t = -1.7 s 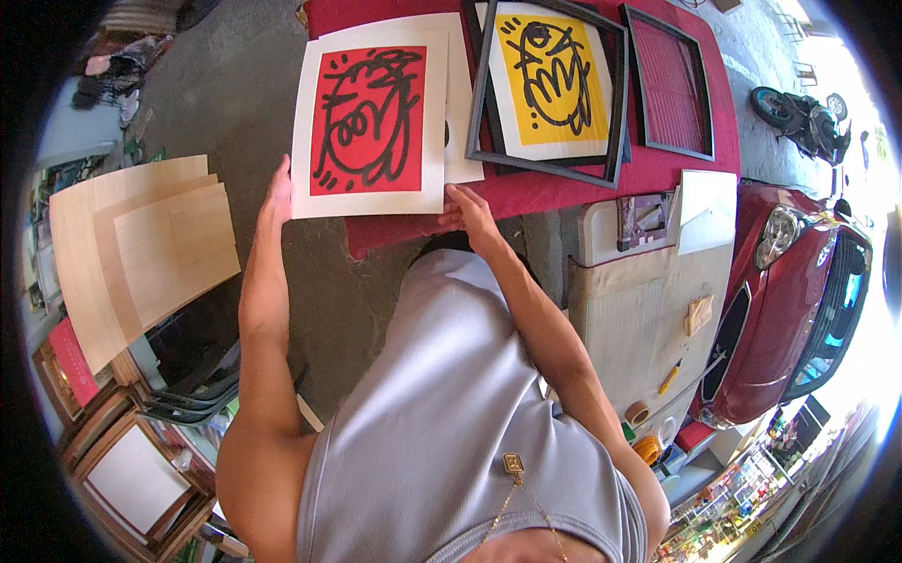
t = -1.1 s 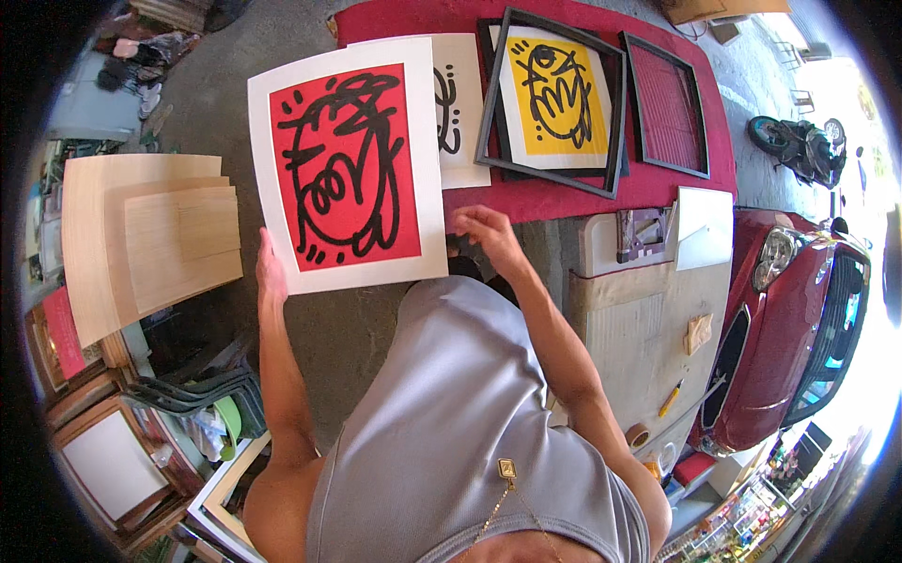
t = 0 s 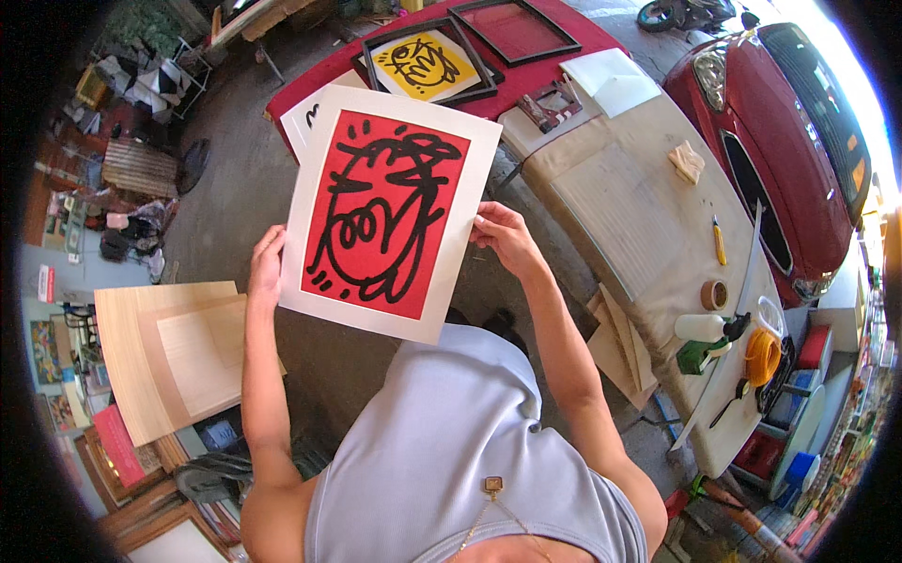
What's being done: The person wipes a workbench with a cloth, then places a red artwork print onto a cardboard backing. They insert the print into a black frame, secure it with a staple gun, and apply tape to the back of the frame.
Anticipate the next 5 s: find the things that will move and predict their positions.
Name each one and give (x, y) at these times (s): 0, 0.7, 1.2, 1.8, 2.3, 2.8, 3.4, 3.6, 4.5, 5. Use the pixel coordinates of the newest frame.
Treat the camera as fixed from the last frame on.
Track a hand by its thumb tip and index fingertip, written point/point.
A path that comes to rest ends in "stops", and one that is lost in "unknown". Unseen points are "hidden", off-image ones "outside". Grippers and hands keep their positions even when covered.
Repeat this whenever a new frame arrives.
red artwork print with white mat and cardboard backing: (385, 211) (421, 237) (458, 255) (519, 259) (532, 257) (437, 257) (416, 264) (463, 264) (633, 338) (667, 232)
left hand: (282, 231)/(294, 228) (345, 208)/(357, 211) (392, 231)/(412, 230) (424, 218)/(437, 225) (425, 219)/(441, 224) (351, 254)/(370, 248) (345, 251)/(363, 248) (381, 233)/(402, 237) (562, 283)/(573, 288) (594, 242)/(600, 251)
right hand: (477, 216)/(470, 213) (509, 245)/(504, 240) (560, 266)/(549, 259) (666, 201)/(661, 207) (665, 184)/(664, 200) (510, 227)/(490, 233) (488, 292)/(474, 284) (529, 304)/(523, 294) (731, 341)/(729, 331) (727, 234)/(721, 222)

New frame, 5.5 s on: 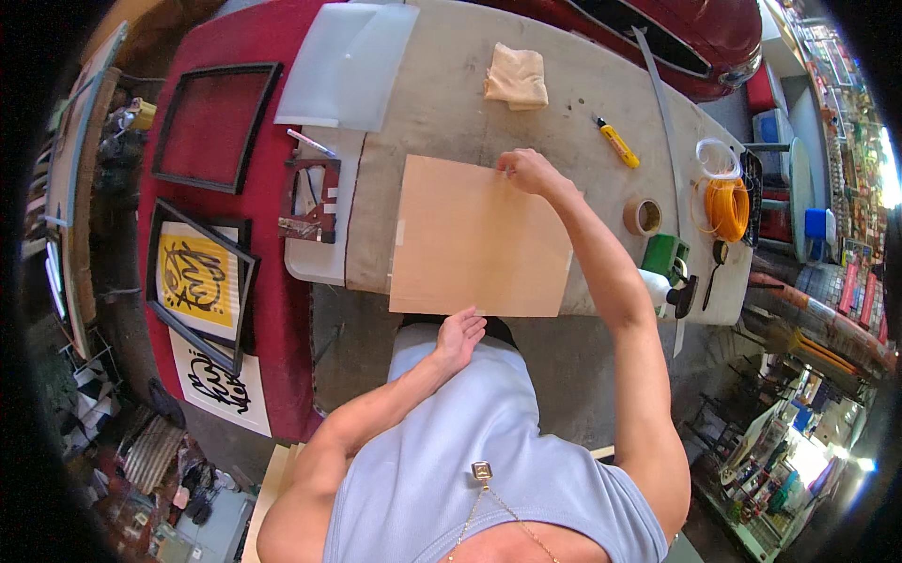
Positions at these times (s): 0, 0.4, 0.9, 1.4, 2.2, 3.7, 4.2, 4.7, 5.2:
red artwork print with white mat and cardboard backing: (481, 236) (480, 233) (482, 239) (485, 236) (484, 236) (535, 163) (523, 121) (493, 212) (492, 224)
clear glass pane: hidden hidden hidden hidden hidden (534, 165) (523, 122) (492, 213) (490, 225)
left hand: (466, 307)/(474, 309) (451, 313)/(456, 324) (390, 306)/(380, 264) (380, 284)/(378, 261) (383, 285)/(376, 263) (385, 121)/(378, 105) (407, 66)/(417, 72) (401, 142)/(386, 153) (391, 266)/(376, 243)
right hand: (509, 176)/(501, 170) (513, 179)/(509, 164) (534, 320)/(555, 291) (528, 308)/(549, 282) (532, 304)/(550, 278) (620, 195)/(630, 167) (615, 131)/(605, 125) (577, 197)/(570, 202) (547, 301)/(562, 275)

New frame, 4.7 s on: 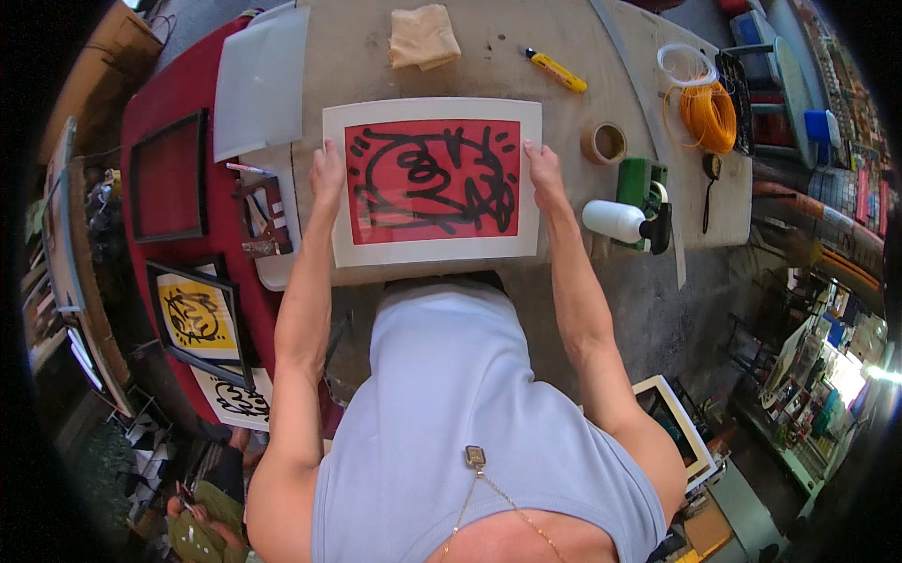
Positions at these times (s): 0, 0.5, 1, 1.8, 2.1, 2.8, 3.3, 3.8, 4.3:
left hand: (329, 139)/(325, 152) (355, 256)/(338, 238) (358, 264)/(344, 240) (363, 263)/(349, 243) (371, 265)/(356, 242) (360, 180)/(337, 168) (373, 154)/(355, 151) (355, 186)/(317, 185) (365, 332)/(370, 340)
right hand: (525, 140)/(523, 147) (520, 255)/(531, 225) (517, 254)/(526, 227) (518, 251)/(526, 226) (521, 246)/(525, 227) (522, 157)/(535, 147) (528, 143)/(534, 137) (525, 140)/(540, 129) (442, 219)/(438, 215)

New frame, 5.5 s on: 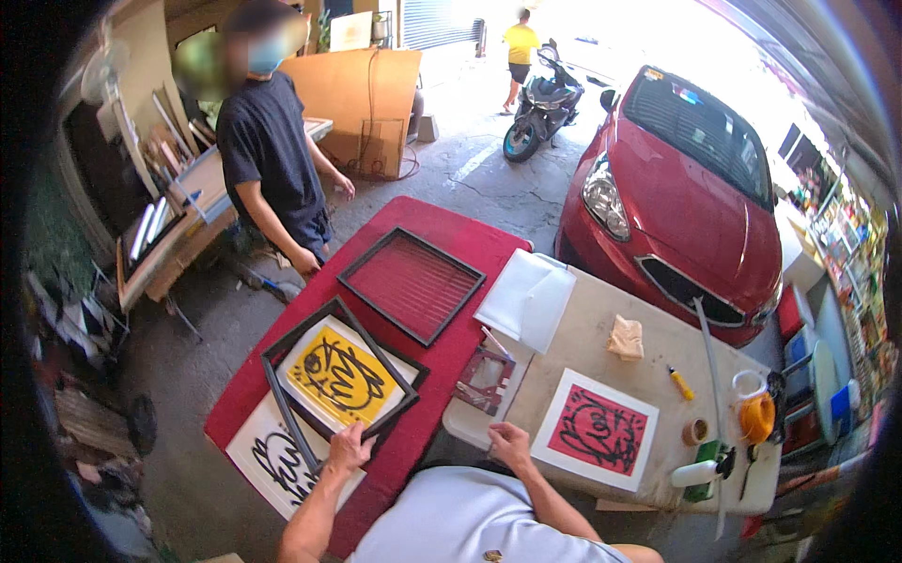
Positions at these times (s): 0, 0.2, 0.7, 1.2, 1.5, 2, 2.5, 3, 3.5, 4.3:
black picture frame: (338, 383) (336, 368) (548, 394) (588, 444) (591, 443) (591, 433) stops
left hand: (375, 441)/(363, 431) (373, 434)/(359, 424) (517, 477)/(487, 447) (536, 420)/(525, 423) (535, 422)/(522, 418) (530, 415)/(525, 402) (536, 416)/(534, 400) (538, 413)/(535, 396) (530, 417)/(521, 399) (520, 445)/(507, 431)
right hand: (491, 431)/(491, 427) (491, 433)/(491, 430) (595, 377)/(591, 360) (654, 446)/(651, 451) (651, 454)/(648, 458) (642, 452)/(648, 449) (644, 455)/(646, 455) (643, 448)/(647, 448) (639, 450)/(645, 449) (625, 479)/(637, 477)

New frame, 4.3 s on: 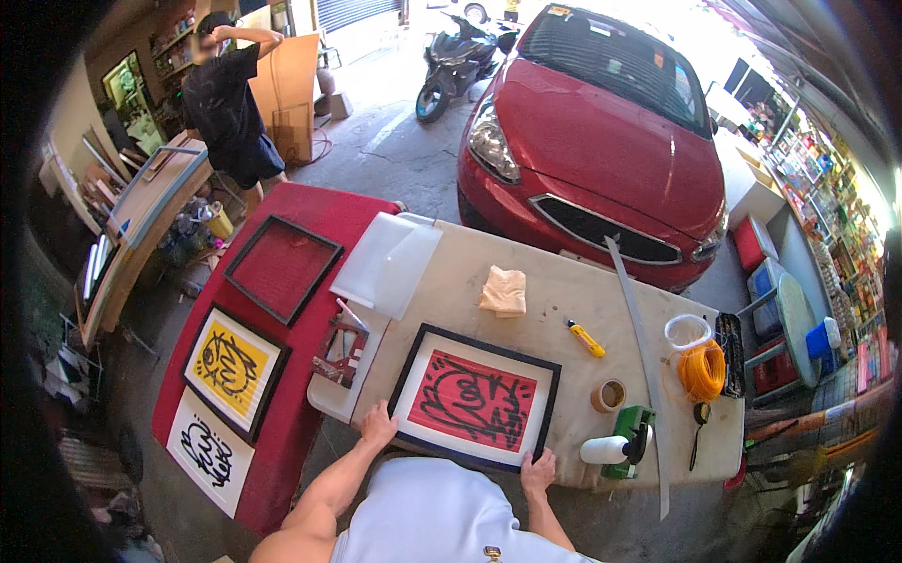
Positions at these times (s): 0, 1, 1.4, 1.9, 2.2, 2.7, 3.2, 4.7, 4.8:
red artwork print with white mat and cardboard backing: (472, 400) (472, 400) (473, 400) (475, 402) (475, 402) (476, 401) (476, 399) (482, 446) (483, 446)
black picture frame: (472, 398) (472, 400) (473, 400) (474, 402) (473, 403) (473, 404) (474, 402) (482, 447) (483, 447)
clear glass pane: (472, 400) (472, 400) (473, 400) (475, 402) (475, 402) (476, 401) (476, 399) (482, 446) (483, 446)
left hand: (397, 418)/(384, 404) (391, 423)/(381, 411) (389, 424)/(384, 416) (388, 422)/(390, 415) (387, 420)/(388, 414) (387, 406)/(394, 412) (392, 387)/(402, 392) (371, 357)/(388, 361) (371, 359)/(388, 363)
right hand: (528, 453)/(545, 449) (525, 458)/(536, 456) (528, 456)/(531, 459) (532, 463)/(534, 459) (532, 459)/(532, 456) (547, 444)/(535, 444) (545, 441)/(538, 434) (605, 404)/(593, 398) (605, 403)/(593, 397)

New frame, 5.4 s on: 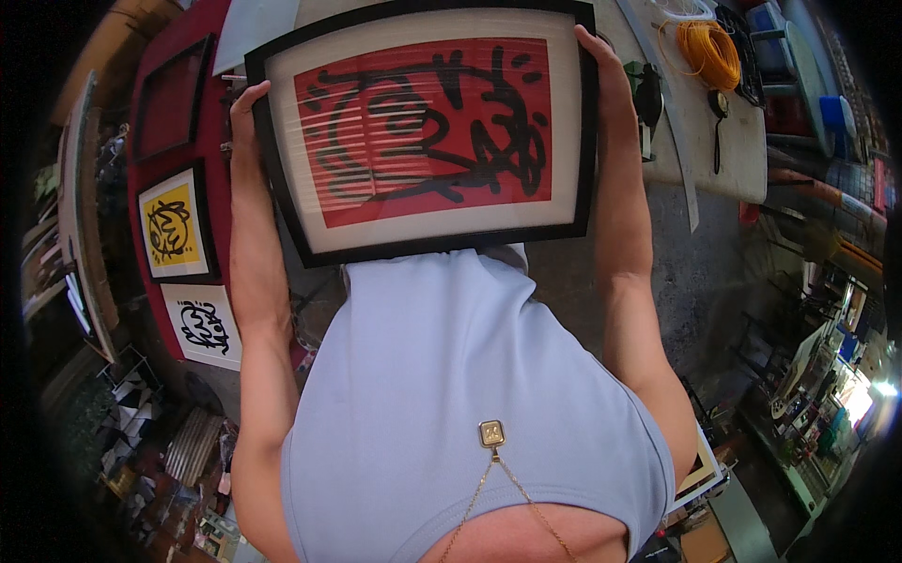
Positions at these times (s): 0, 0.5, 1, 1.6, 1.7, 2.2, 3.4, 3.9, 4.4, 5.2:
red artwork print with white mat and cardboard backing: (426, 128) (434, 135) (427, 144) (420, 149) (420, 150) (401, 78) (406, 94) (402, 98) (425, 97) (383, 118)
black picture frame: (426, 129) (434, 135) (427, 144) (420, 145) (419, 145) (400, 70) (404, 81) (399, 83) (423, 84) (370, 110)
clear glass pane: (426, 128) (434, 135) (427, 144) (420, 149) (420, 150) (401, 78) (406, 94) (402, 98) (425, 97) (383, 118)
left hand: (262, 85)/(284, 79) (273, 89)/(286, 82) (269, 106)/(281, 100) (231, 111)/(235, 91) (228, 111)/(231, 89) (227, 66)/(208, 49) (272, 97)/(266, 86) (271, 102)/(266, 91) (282, 103)/(290, 86) (136, 87)/(174, 86)
right hand: (580, 30)/(562, 31) (580, 42)/(568, 41) (572, 49)/(558, 45) (611, 67)/(599, 50) (615, 68)/(605, 50) (630, 44)/(632, 10) (590, 80)/(601, 55) (595, 81)/(607, 59) (588, 81)/(593, 57) (638, 20)/(592, 24)

